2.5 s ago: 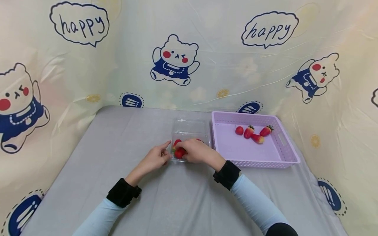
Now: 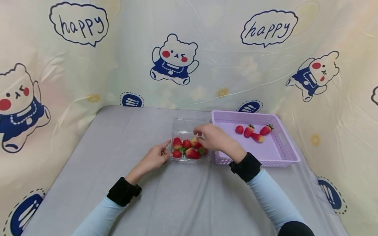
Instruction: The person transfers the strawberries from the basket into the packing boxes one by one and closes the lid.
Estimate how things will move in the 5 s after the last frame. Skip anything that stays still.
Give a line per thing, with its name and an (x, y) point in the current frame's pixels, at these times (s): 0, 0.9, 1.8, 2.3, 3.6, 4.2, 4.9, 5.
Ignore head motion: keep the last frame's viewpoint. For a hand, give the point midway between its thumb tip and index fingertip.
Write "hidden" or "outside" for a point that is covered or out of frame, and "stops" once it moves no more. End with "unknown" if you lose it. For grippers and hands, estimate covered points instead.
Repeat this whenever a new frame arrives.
small round red strawberry: (239, 130) (239, 130) (239, 130) (239, 130) (234, 132) (233, 131) (230, 130) (229, 129)
right hand: (189, 139) (224, 124) (232, 126) (233, 129) (228, 132) (227, 130) (224, 130) (222, 130)

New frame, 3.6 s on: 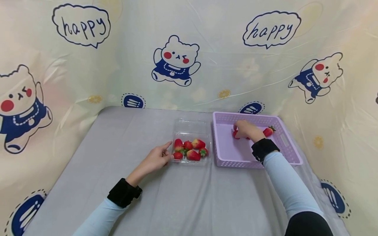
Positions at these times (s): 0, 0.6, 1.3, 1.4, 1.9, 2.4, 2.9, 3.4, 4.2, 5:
small round red strawberry: (236, 134) (234, 133) (232, 131) (231, 131) (230, 131) (227, 132) (224, 133) (220, 134) (212, 137) (205, 141)
right hand: (230, 133) (229, 132) (225, 131) (224, 131) (223, 132) (220, 133) (216, 133) (211, 135) (204, 137) (198, 142)

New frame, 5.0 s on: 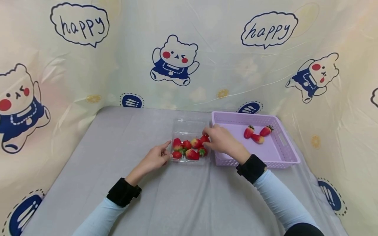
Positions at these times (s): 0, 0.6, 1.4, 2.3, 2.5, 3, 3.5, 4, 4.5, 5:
small round red strawberry: (204, 140) (200, 144) (196, 146) (193, 148) stops
right hand: (197, 142) (193, 144) (187, 147) (188, 149) (188, 149) (189, 149) (189, 148) (191, 146) (195, 141) (202, 137)

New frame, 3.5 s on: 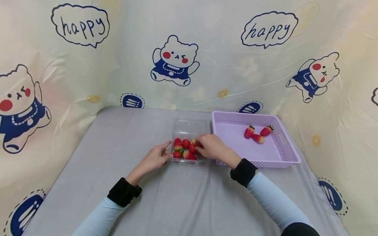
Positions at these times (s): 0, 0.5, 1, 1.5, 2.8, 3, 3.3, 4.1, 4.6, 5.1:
right hand: (190, 148) (191, 146) (195, 141) (202, 137) (221, 131) (223, 130) (227, 129) (234, 131) (239, 131) (242, 136)

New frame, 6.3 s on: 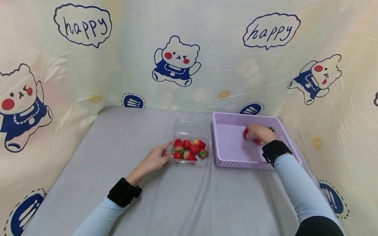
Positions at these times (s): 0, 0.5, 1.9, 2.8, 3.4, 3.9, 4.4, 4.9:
long strawberry with green leaves: (247, 134) (244, 136) (243, 140) (242, 140) (242, 140) (243, 139) (241, 138) (239, 136)
right hand: (242, 135) (240, 137) (237, 142) (234, 140) (235, 140) (235, 139) (234, 137) (232, 135)

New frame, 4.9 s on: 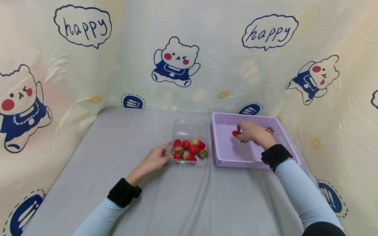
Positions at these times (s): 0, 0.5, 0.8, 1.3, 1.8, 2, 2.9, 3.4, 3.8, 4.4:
long strawberry with green leaves: (238, 136) (235, 134) (233, 134) (229, 133) (226, 133) (225, 133) (218, 133) (210, 136) (204, 141) (199, 148)
right hand: (231, 135) (228, 135) (227, 134) (224, 134) (221, 134) (219, 134) (212, 135) (206, 139) (200, 144) (194, 150)

